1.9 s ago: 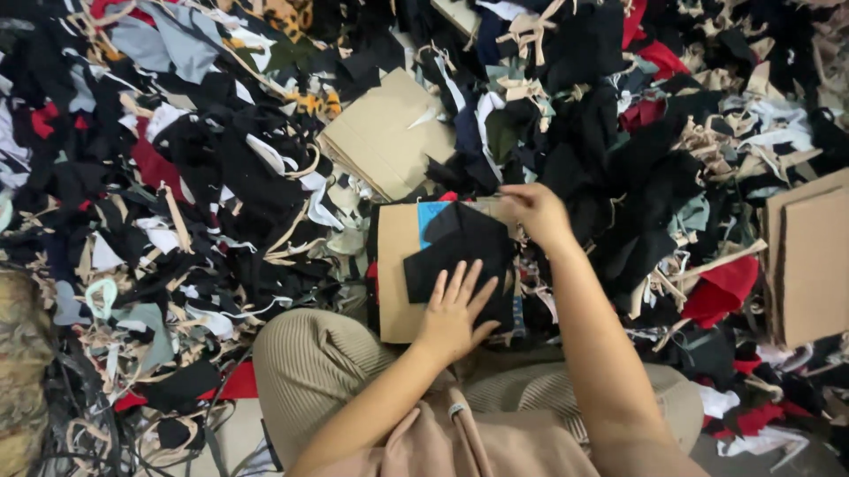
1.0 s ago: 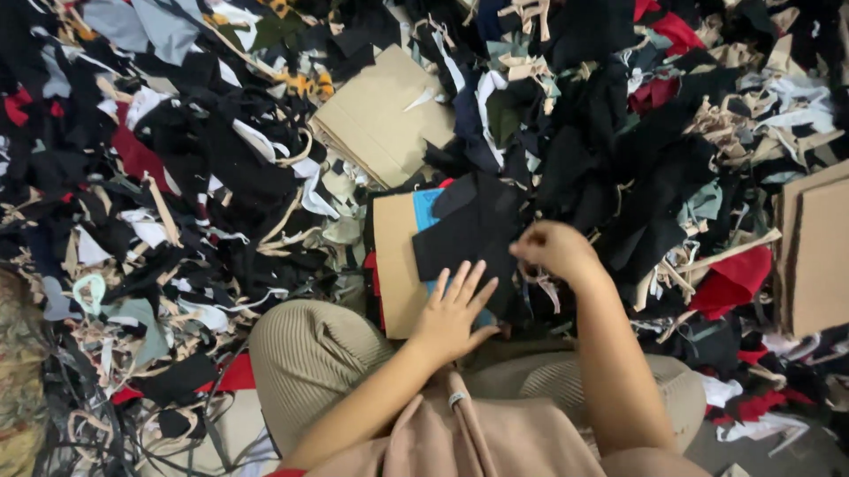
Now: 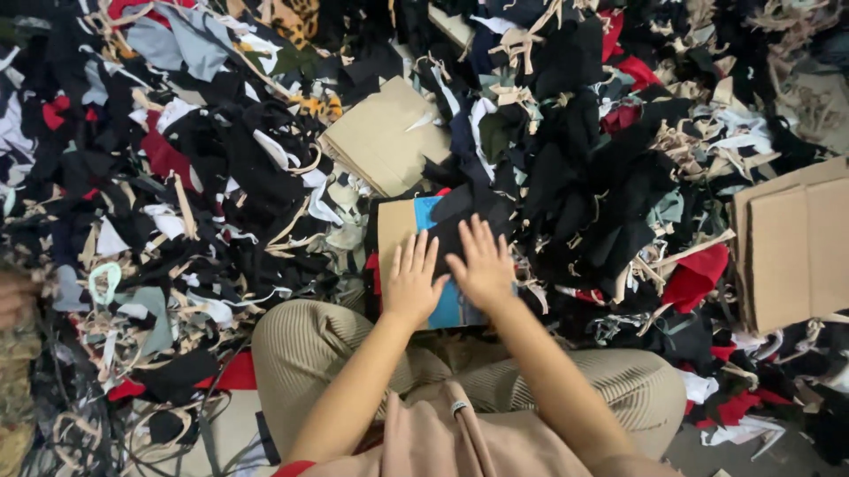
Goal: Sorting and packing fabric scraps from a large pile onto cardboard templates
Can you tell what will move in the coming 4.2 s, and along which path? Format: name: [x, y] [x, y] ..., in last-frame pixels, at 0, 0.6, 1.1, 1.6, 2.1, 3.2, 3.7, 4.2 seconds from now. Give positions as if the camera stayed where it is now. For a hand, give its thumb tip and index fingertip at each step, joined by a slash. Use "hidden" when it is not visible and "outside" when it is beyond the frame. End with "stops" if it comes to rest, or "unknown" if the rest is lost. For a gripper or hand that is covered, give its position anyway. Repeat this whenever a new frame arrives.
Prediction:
black angular fabric scrap: [464, 232] [472, 264] stops
wide black fabric scrap: hidden [562, 195] [569, 218] [600, 161] [542, 178] [476, 168] [456, 221] [454, 215]
left hand: [449, 275]/[437, 239] [463, 265]/[453, 235] [566, 205]/[562, 207] [626, 156]/[623, 109] [517, 190]/[528, 138] [420, 165]/[415, 145] [388, 235]/[382, 224] [378, 223]/[375, 209]
right hand: [453, 256]/[463, 222] [523, 227]/[541, 212] [561, 234]/[581, 227] [618, 166]/[628, 153] [563, 157]/[564, 142] [536, 172]/[531, 176] [516, 225]/[538, 220] [523, 201]/[528, 194]

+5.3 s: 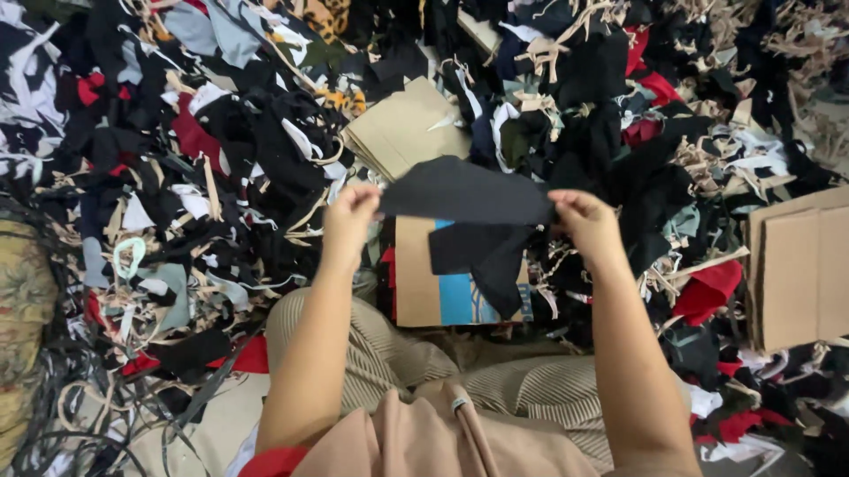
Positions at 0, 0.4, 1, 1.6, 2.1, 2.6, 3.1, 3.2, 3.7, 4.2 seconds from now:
wide black fabric scrap: [464, 193] [462, 226] [476, 217] hidden [458, 225] [453, 204] [446, 161] [446, 171] [471, 194] [459, 245]
left hand: [379, 198]/[382, 190] [388, 237]/[391, 230] [448, 205]/[454, 184] [460, 265]/[458, 248] [401, 219]/[395, 215] [394, 211]/[384, 209] [448, 234]/[425, 204] [449, 240]/[420, 209] [449, 240]/[420, 208] [541, 222]/[539, 217]
right hand: [556, 203]/[553, 193] [536, 236]/[536, 224] [494, 222]/[497, 178] [574, 185]/[588, 171] [528, 208]/[534, 207] [524, 208]/[531, 206] [472, 228]/[495, 201] [466, 232]/[496, 208] [475, 231]/[499, 209] [554, 197]/[557, 187]

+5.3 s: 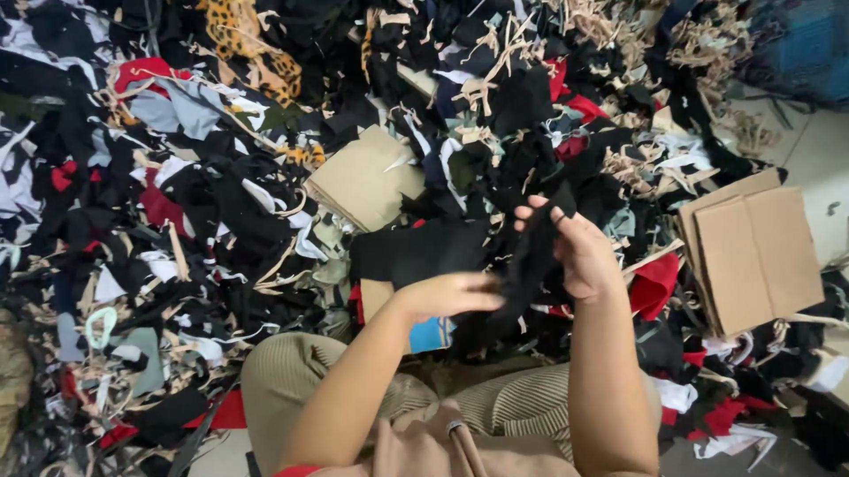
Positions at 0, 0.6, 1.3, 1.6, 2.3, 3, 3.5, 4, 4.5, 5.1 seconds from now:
narrow black fabric scrap: [531, 258] [498, 216] [441, 272] [425, 282] [443, 277] [433, 297] [431, 300] [442, 297] [449, 303] [432, 295]
left hand: [505, 301]/[510, 295] [442, 253]/[446, 236] [392, 282]/[390, 275] [395, 287]/[387, 284] [426, 278]/[426, 261] [380, 314]/[378, 304] [357, 292]/[353, 285] [448, 341]/[450, 304] [456, 352]/[460, 312] [484, 352]/[480, 310]
right hand: [554, 211]/[531, 199] [532, 168]/[518, 151] [503, 258]/[508, 245] [464, 275]/[448, 264] [456, 281]/[453, 264] [465, 281]/[463, 268] [476, 274]/[474, 259] [498, 303]/[506, 297] [509, 301]/[514, 283] [506, 277]/[491, 261]

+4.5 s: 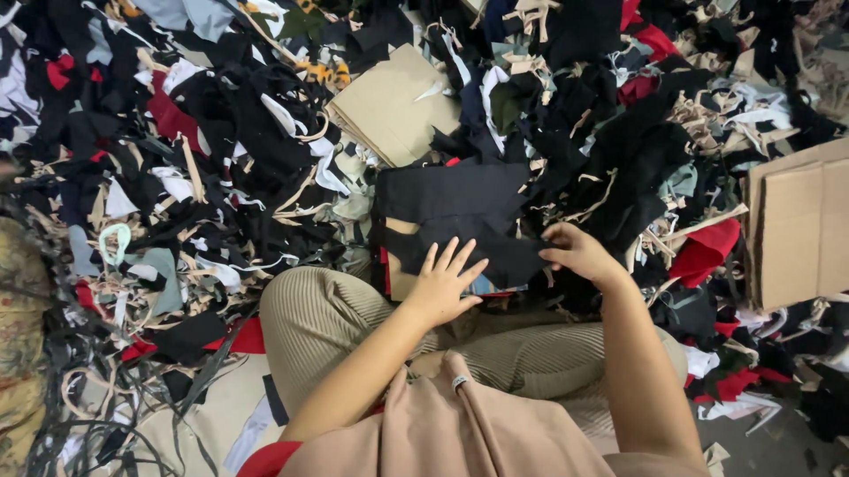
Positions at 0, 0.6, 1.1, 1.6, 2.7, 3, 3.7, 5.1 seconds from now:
narrow black fabric scrap: [475, 252] [461, 242] [456, 239] [470, 240] [436, 243] stops
black fabric scrap with gray mark: hidden hidden hidden hidden [616, 185] [629, 189] [624, 185] [646, 150]
left hand: [478, 302]/[486, 263] [508, 305]/[508, 262] [498, 308]/[509, 272] [466, 263]/[459, 230] [585, 202]/[584, 198] [609, 207]/[599, 201] [602, 172]/[581, 171] [619, 187]/[599, 199]
right hand: [538, 255]/[544, 236] [545, 231]/[532, 211] [515, 226]/[522, 228] [496, 227]/[496, 212] [640, 187]/[641, 176] [634, 201]/[637, 195] [632, 191]/[631, 192] [758, 46]/[793, 14]

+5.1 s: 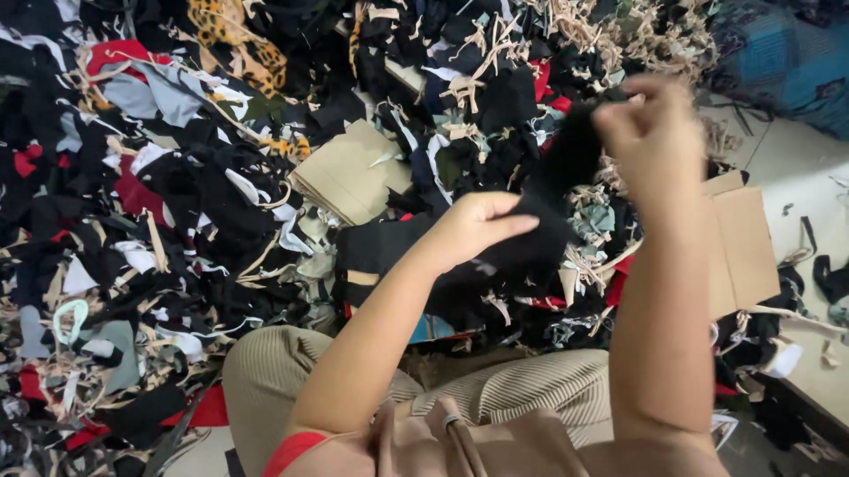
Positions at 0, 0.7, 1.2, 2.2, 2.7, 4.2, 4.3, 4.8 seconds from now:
black fabric scrap with gray mark: [550, 192] [538, 205] [466, 201] [398, 219] [418, 241] [417, 282] stops
left hand: [535, 224]/[522, 235] [537, 210]/[537, 188] [458, 240]/[458, 245] [410, 246]/[390, 198] [437, 245]/[435, 236] [364, 278]/[350, 274] [363, 278]/[352, 271] [354, 275]/[343, 270]
right hand: [613, 112]/[631, 89] [564, 169]/[558, 137] [492, 125]/[480, 102] [423, 192]/[416, 187] [449, 198]/[452, 197] [491, 265]/[500, 264] [490, 264]/[499, 263] [490, 266]/[499, 256]

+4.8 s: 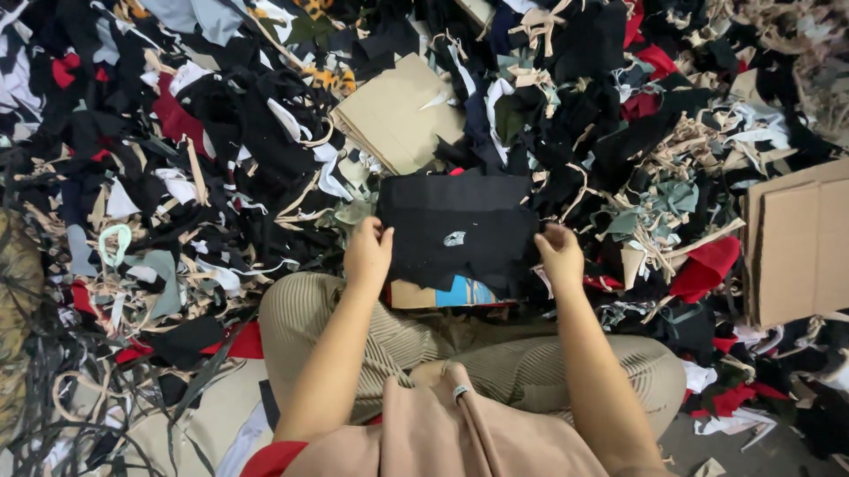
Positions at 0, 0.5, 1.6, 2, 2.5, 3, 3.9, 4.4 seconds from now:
black fabric scrap with gray mark: [458, 246] [455, 244] [440, 237] stops
red fabric scrap: hidden hidden [702, 261] [621, 225] [576, 229] [534, 253] [591, 201] [591, 201]
left hand: [391, 231]/[380, 224] [446, 249]/[429, 214] [617, 299]/[631, 282] [643, 221]/[628, 220] [580, 222]/[576, 209] [545, 234]/[542, 219] [567, 143]/[564, 135] [548, 90]/[544, 87]
right hand: [535, 236]/[547, 225] [464, 242]/[490, 212] [692, 270]/[733, 262] [626, 256]/[630, 246] [603, 241]/[598, 231] [552, 277]/[549, 259] [564, 134]/[560, 120] [558, 97]/[556, 85]

